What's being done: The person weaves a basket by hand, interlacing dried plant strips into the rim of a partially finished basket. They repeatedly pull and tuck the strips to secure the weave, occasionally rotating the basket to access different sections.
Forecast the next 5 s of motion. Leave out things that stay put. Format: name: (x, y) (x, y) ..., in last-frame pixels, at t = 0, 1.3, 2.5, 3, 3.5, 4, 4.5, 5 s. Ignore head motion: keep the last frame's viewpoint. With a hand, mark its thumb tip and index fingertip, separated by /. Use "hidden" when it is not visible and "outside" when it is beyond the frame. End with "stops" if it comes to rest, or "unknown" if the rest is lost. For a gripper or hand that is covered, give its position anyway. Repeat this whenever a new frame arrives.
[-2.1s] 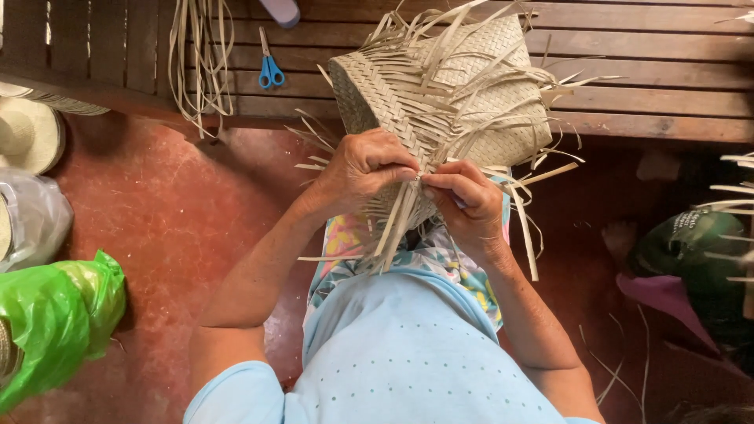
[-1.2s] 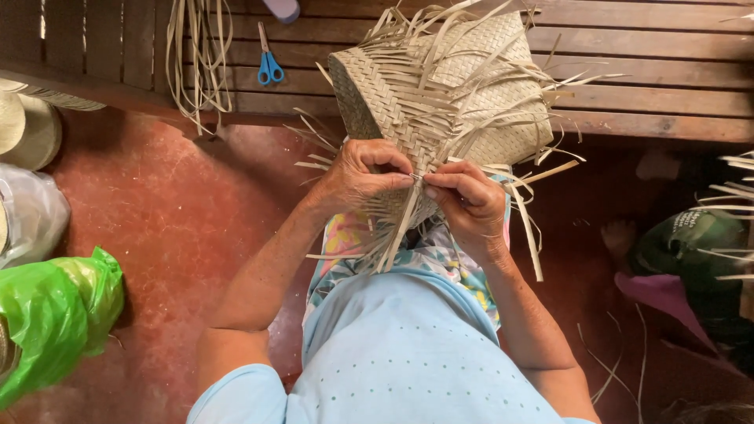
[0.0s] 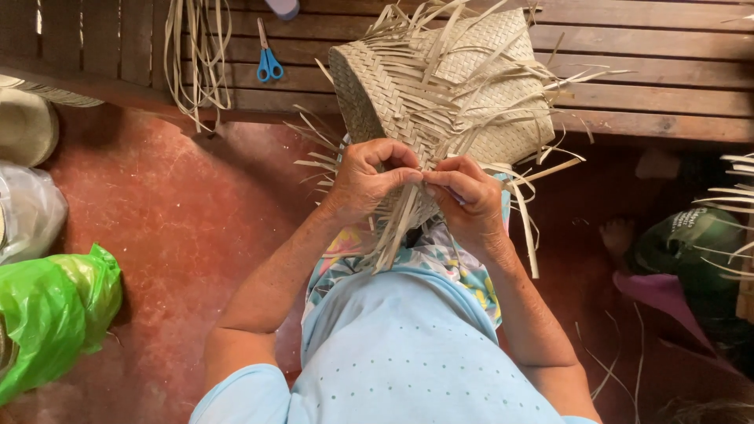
left hand: (425, 176)/(418, 165) (431, 181)/(406, 161) (404, 155)/(391, 161) (399, 167)/(384, 167) (393, 170)/(381, 168) (426, 169)/(411, 165) (393, 175)/(385, 149) (426, 176)/(432, 176)
right hand: (426, 180)/(421, 173) (462, 193)/(443, 176) (444, 186)/(429, 184) (440, 187)/(433, 181) (447, 190)/(439, 185) (436, 188)/(438, 182) (439, 182)/(438, 178) (433, 183)/(431, 176)

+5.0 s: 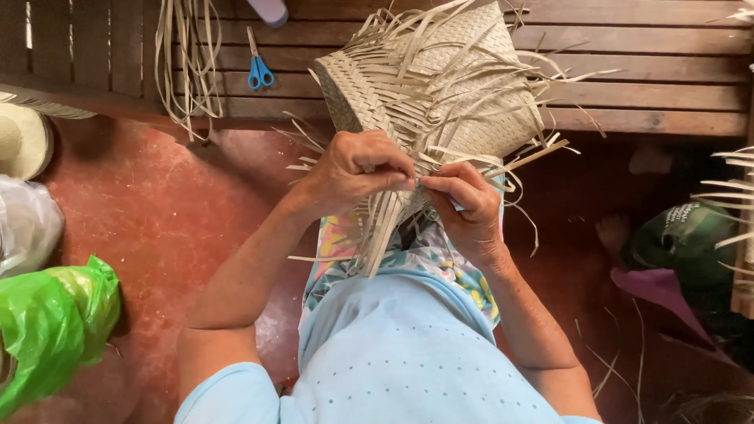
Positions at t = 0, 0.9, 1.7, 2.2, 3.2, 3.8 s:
left hand: (414, 179)/(421, 180) (415, 182)/(413, 176) (417, 178)/(413, 175) (417, 182)/(411, 177) (367, 147)/(360, 154) (392, 156)/(380, 162)
right hand: (423, 186)/(421, 179) (424, 185)/(422, 179) (427, 185)/(424, 179) (425, 187)/(421, 179) (442, 186)/(420, 177) (435, 188)/(428, 182)

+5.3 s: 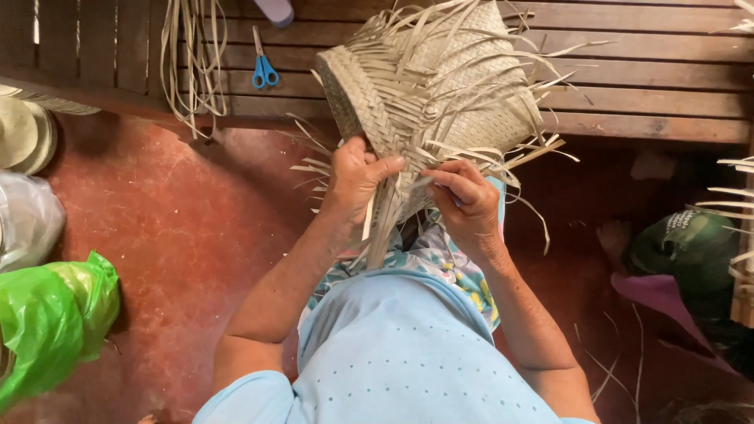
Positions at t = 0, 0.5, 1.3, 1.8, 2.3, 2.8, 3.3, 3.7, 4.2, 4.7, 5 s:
left hand: (408, 156)/(390, 144) (402, 157)/(378, 182) (408, 169)/(405, 164) (421, 177)/(416, 170) (409, 172)/(403, 163) (412, 172)/(409, 164) (413, 170)/(412, 165) (411, 172)/(411, 167) (414, 170)/(413, 167) (416, 173)/(413, 165) (423, 167)/(422, 160)

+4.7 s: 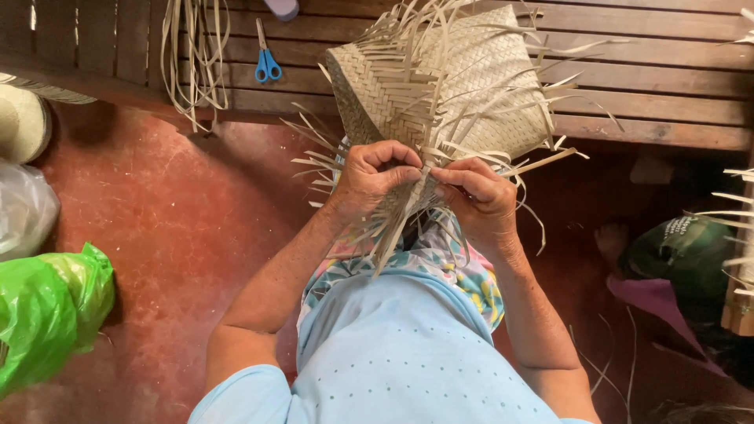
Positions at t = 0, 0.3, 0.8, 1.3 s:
left hand: (423, 174)/(420, 166) (431, 168)/(430, 162) (368, 135)/(360, 134) (426, 166)/(398, 177)
right hand: (430, 185)/(432, 172) (434, 182)/(433, 174) (449, 184)/(433, 172) (455, 191)/(433, 176)

